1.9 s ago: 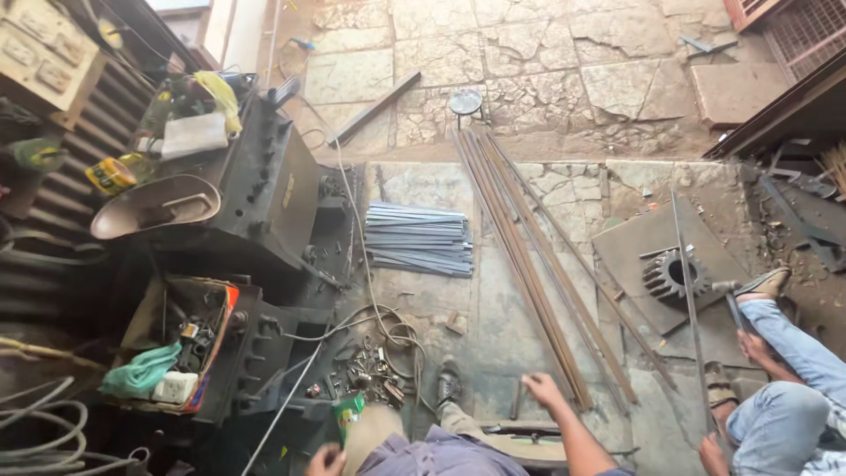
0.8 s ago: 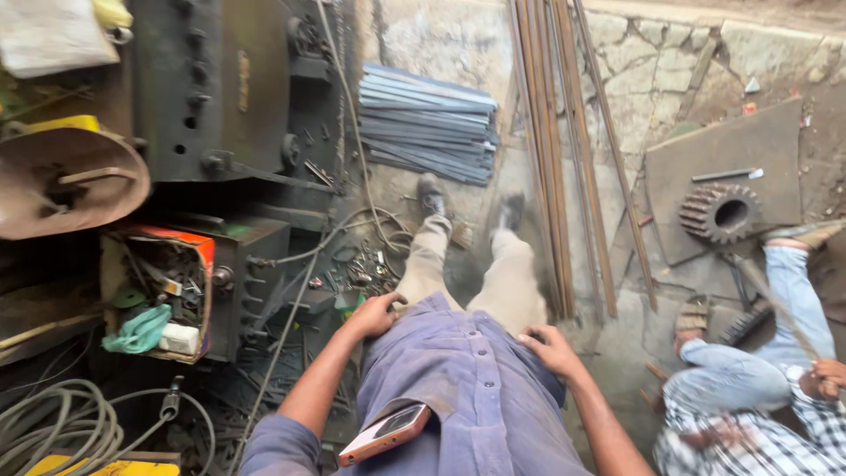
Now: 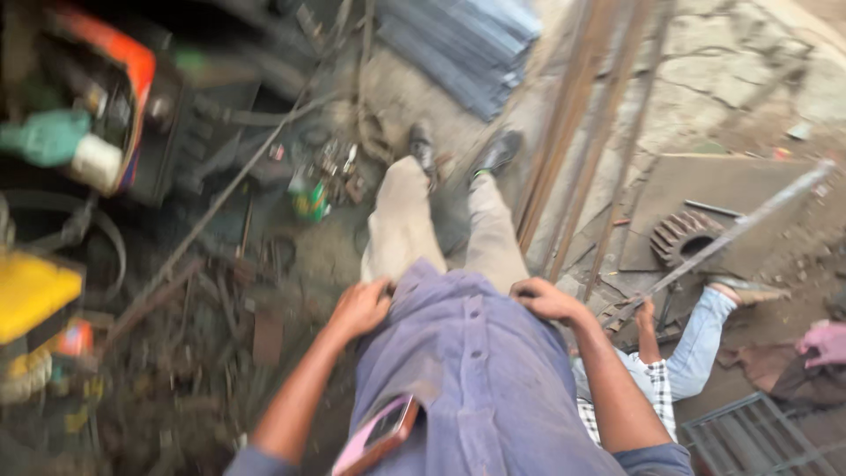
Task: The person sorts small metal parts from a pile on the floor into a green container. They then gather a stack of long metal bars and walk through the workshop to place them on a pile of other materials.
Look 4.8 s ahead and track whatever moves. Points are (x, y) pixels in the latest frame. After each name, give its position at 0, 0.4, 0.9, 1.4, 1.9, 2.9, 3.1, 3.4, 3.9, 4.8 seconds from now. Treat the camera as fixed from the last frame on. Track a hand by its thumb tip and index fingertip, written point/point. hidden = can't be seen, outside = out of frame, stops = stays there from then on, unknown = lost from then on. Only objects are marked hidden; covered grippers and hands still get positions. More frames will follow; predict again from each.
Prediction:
left hand: (386, 301)/(392, 289) (368, 311)/(373, 296) (413, 193)/(412, 182) (471, 101)/(476, 78) (486, 82)/(496, 58) (453, 83)/(456, 62) (455, 83)/(459, 61) (455, 84)/(460, 61) (465, 87)/(470, 67) (376, 64)/(362, 52)
right hand: (515, 305)/(512, 308) (496, 268)/(491, 268) (513, 101)/(523, 94) (500, 43)/(536, 1) (496, 36)/(529, 4) (498, 33)/(535, 5) (498, 32)/(534, 6) (496, 33)/(529, 13) (493, 37)/(529, 16) (513, 35)/(535, 25)

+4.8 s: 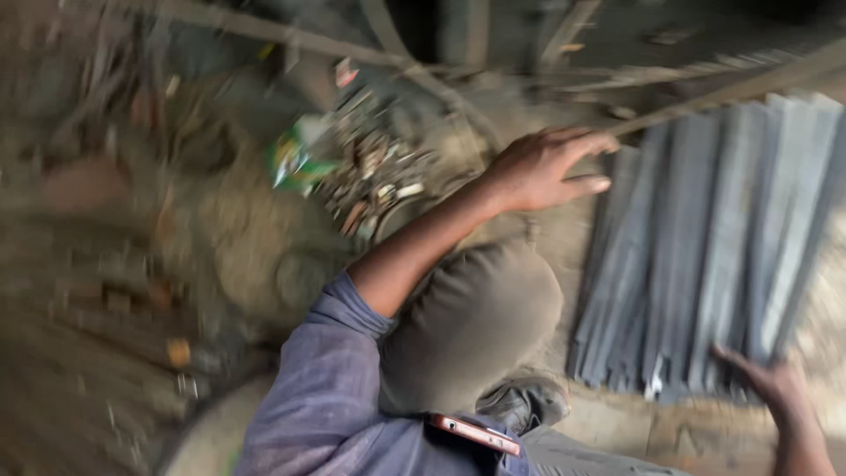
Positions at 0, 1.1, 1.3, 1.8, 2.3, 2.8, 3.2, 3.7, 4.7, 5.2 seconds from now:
green tin container: (299, 159) (293, 155) (286, 161) (256, 219) (262, 224) stops
handful of scrap metal parts: hidden hidden hidden hidden hidden (362, 186) (377, 172) (330, 183) hidden hidden
left hand: (600, 187)/(604, 147) (309, 165)/(320, 138) (309, 169)/(301, 162) (276, 231)/(260, 244) (344, 195)/(302, 175) (366, 188)/(325, 169) (373, 178)/(365, 175) (327, 188)/(310, 177) (258, 235)/(248, 236) (366, 240)/(323, 211)
right hand: (712, 352)/(740, 373) (689, 337)/(766, 361) (700, 332)/(780, 343) (453, 171)/(451, 137) (384, 205)/(365, 174) (397, 206)/(385, 163) (381, 197)/(376, 155) (333, 201)/(328, 167) (329, 178)/(312, 153) (358, 153)/(343, 114)

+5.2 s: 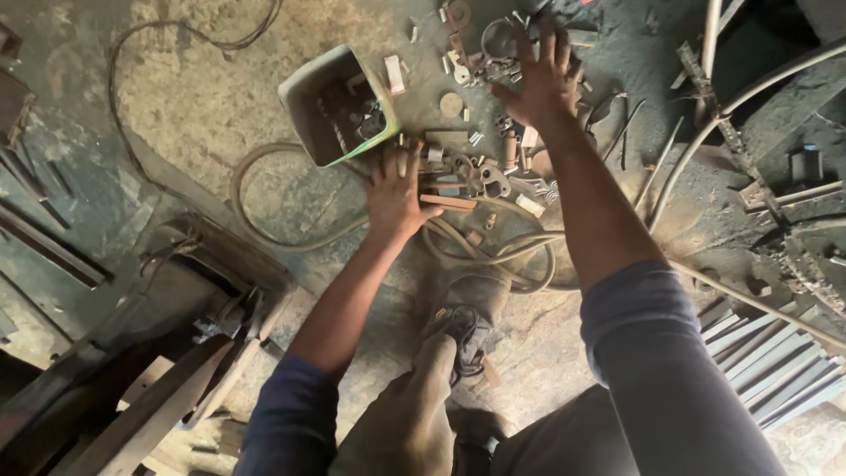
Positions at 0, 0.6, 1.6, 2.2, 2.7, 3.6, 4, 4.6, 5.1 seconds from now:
handful of small metal parts: hidden (481, 158) (490, 153) (490, 169) (325, 116) hidden hidden hidden hidden
handful of small metal parts: hidden hidden hidden hidden hidden hidden (483, 122) (488, 143) (454, 129)
left hand: (439, 212)/(414, 140) (462, 195)/(423, 129) (487, 164)/(475, 120) (485, 174)/(483, 124) (353, 124)/(298, 81) (472, 77)/(441, 13) (474, 84)/(469, 39) (483, 149)/(473, 118) (456, 136)/(441, 107)
right hand: (495, 91)/(522, 25) (522, 174)/(554, 132) (503, 155)/(520, 128) (491, 166)/(504, 127) (328, 141)/(332, 62) (510, 151)/(536, 108) (497, 165)/(539, 119) (479, 156)/(506, 124) (452, 137)/(461, 109)

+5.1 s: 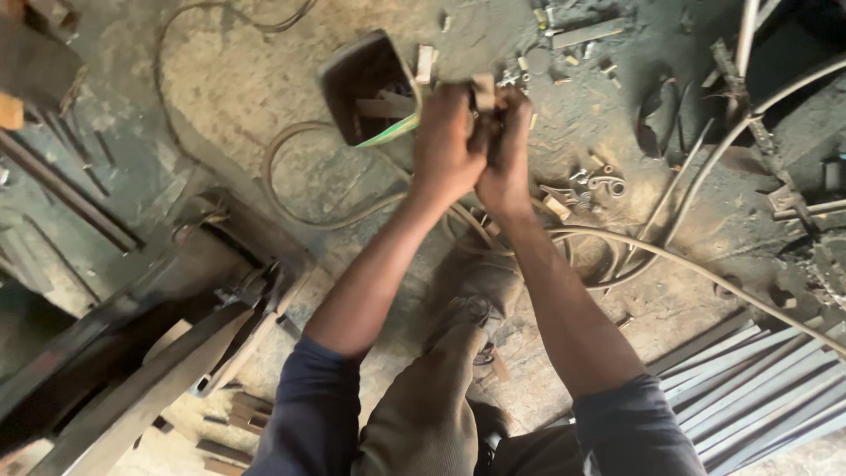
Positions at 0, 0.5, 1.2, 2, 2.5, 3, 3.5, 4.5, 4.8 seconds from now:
handful of small metal parts: (484, 116) (385, 89) hidden hidden hidden hidden hidden hidden hidden
handful of small metal parts: hidden hidden hidden (509, 147) (512, 145) (512, 142) (360, 88) hidden hidden
slotted flat metal plate: hidden hidden hidden hidden hidden hidden (473, 168) (493, 153) (496, 157)
left hand: (485, 123)/(473, 93) (368, 82)/(355, 69) (437, 183)/(431, 141) (496, 150)/(466, 104) (510, 146)/(504, 123) (524, 151)/(516, 122) (386, 98)/(368, 70) (487, 172)/(475, 142) (485, 181)/(482, 157)
right hand: (481, 124)/(492, 97) (423, 113)/(405, 66) (583, 219)/(623, 182) (529, 156)/(563, 139) (514, 161)/(519, 138) (508, 172)/(518, 134) (498, 131)/(503, 93) (579, 194)/(584, 178) (565, 193)/(573, 185)

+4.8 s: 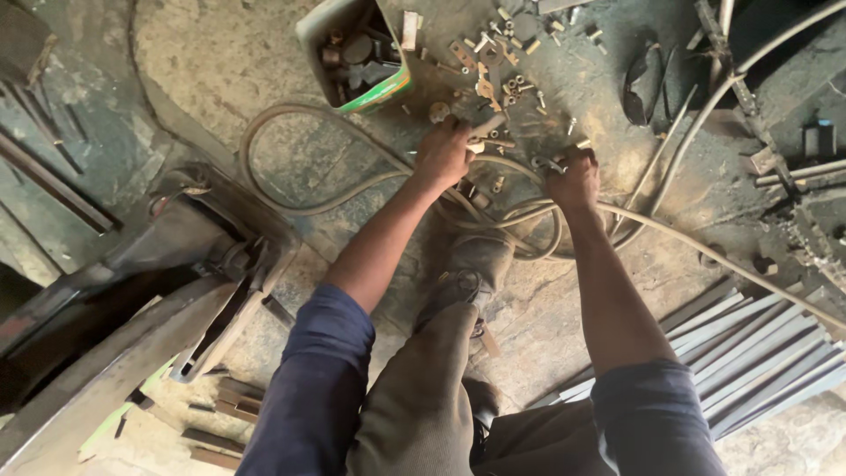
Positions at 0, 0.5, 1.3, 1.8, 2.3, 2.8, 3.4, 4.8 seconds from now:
handful of metal fittings: (560, 165) (407, 81) hidden hidden hidden hidden hidden hidden
slotted flat metal plate: (481, 128) (438, 106) (339, 55) stops
left hand: (471, 154)/(467, 129) (459, 148)/(451, 127) (432, 107)/(438, 68) (475, 109)/(479, 93) (418, 74)/(414, 66) (529, 54)/(529, 27) (524, 11)/outside (588, 118)/(597, 44)
right hand: (551, 166)/(559, 157) (395, 93)/(400, 74) (557, 269)/(577, 249) (516, 286)/(556, 247) (512, 286)/(554, 245) (509, 287)/(552, 243) stops

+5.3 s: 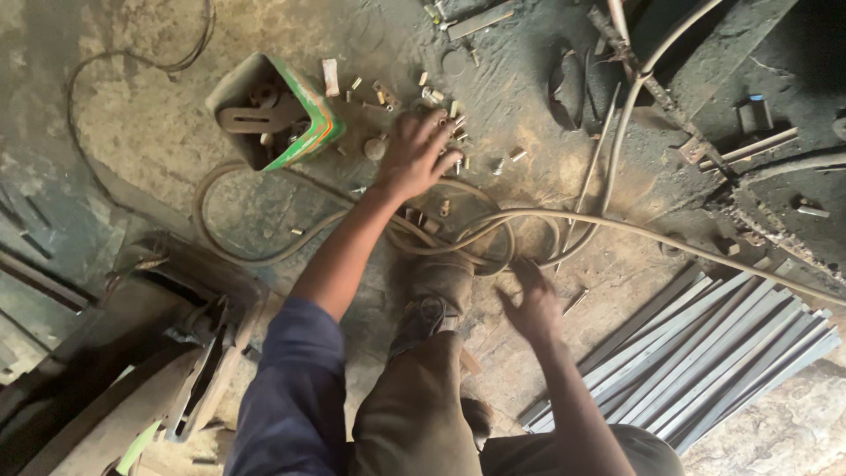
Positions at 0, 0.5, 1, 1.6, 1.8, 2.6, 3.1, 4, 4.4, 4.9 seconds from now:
handful of nuts and bolts: hidden (445, 130) (459, 147) (368, 132) (264, 116) hidden hidden hidden hidden hidden
handful of small metal pieces: hidden hidden hidden hidden hidden (433, 222) (479, 193) (373, 170) hidden hidden
left hand: (457, 153)/(450, 120) (413, 139)/(435, 81) (444, 152)/(450, 123) (353, 149)/(341, 119) (253, 145)/(228, 99) (428, 215)/(412, 188) (396, 166)/(386, 163) (405, 171)/(404, 157) (287, 127)/(258, 115) (348, 185)/(330, 148)
right hand: (495, 287)/(518, 251) (491, 177)/(509, 133) (451, 157)/(464, 129) (371, 154)/(365, 107) (312, 125)/(261, 73) (431, 231)/(454, 191) (476, 187)/(474, 157) (367, 175)/(361, 158) (485, 141)/(505, 105) (460, 127)/(482, 82)

